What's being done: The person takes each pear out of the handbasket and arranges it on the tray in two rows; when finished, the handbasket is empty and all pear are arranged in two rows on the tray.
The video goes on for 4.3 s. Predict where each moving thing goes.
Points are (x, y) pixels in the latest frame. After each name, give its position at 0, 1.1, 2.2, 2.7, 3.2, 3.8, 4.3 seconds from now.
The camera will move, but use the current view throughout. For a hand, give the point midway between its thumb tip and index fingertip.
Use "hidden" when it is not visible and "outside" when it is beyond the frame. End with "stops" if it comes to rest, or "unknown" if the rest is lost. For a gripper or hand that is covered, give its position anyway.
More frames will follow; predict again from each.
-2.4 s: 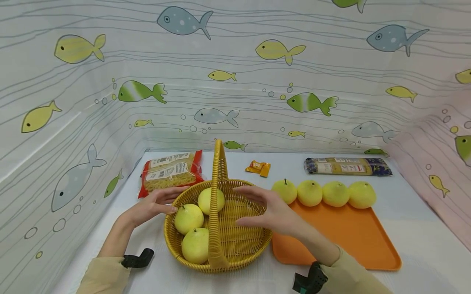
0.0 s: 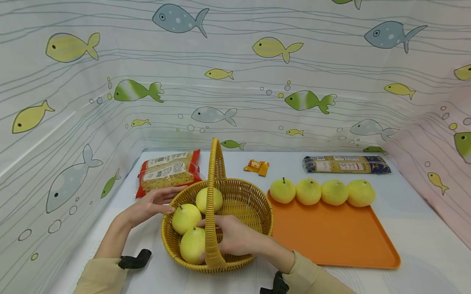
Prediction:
yellow-green pear: (194, 246) (199, 247) (200, 247) (210, 237) (216, 231) (231, 219) (239, 213)
right hand: (193, 241) (192, 247) (192, 246) (205, 239) (208, 230) (223, 220) (232, 213)

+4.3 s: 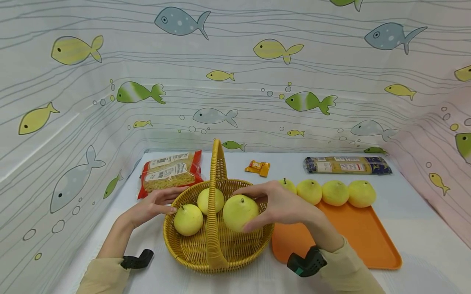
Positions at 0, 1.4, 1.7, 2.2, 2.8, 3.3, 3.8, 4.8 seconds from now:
yellow-green pear: (241, 213) (256, 196) (264, 195) (281, 193) (292, 203) (290, 217) stops
right hand: (233, 213) (251, 195) (259, 193) (278, 192) (289, 202) (285, 216) (285, 220) (288, 218)

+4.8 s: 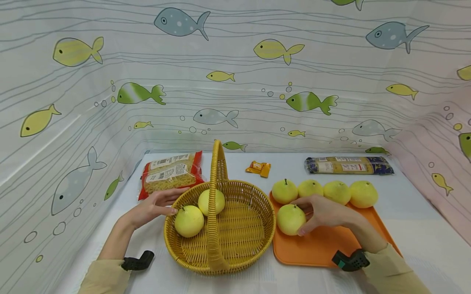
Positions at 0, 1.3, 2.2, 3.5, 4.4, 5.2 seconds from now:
right hand: (290, 219) (292, 215) (293, 213) (296, 198) (272, 196) (225, 187)

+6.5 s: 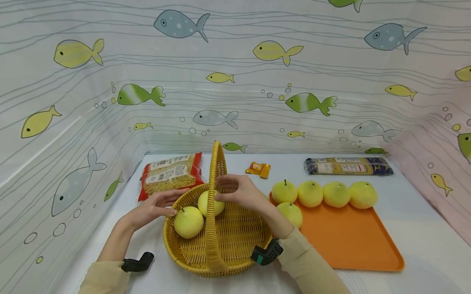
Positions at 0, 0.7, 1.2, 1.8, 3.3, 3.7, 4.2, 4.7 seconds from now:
yellow-green pear: (211, 203) (212, 207) (211, 208) (214, 213) (223, 209) (239, 207) (260, 208) (276, 206)
right hand: (210, 189) (209, 201) (209, 205) (209, 210) (216, 207) (234, 204) (257, 205) (273, 204)

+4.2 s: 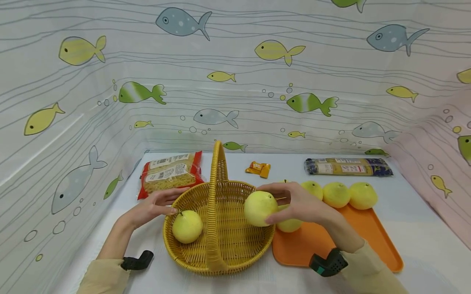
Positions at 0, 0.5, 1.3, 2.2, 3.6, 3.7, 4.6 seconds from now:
yellow-green pear: (261, 208) (276, 206) (298, 202) (316, 198) (319, 223) stops
right hand: (257, 205) (274, 204) (295, 199) (314, 195) (316, 218) stops

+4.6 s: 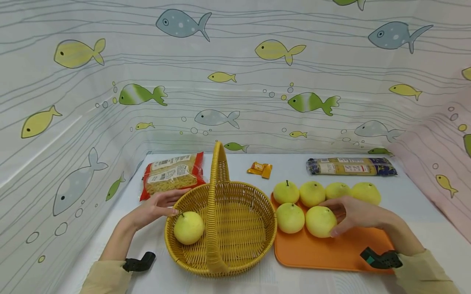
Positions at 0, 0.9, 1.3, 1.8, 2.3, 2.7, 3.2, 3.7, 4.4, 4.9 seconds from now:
right hand: (321, 220) (323, 219) (323, 218) (323, 217) (325, 214) (328, 209) (329, 198) (326, 192) (311, 196) (291, 200)

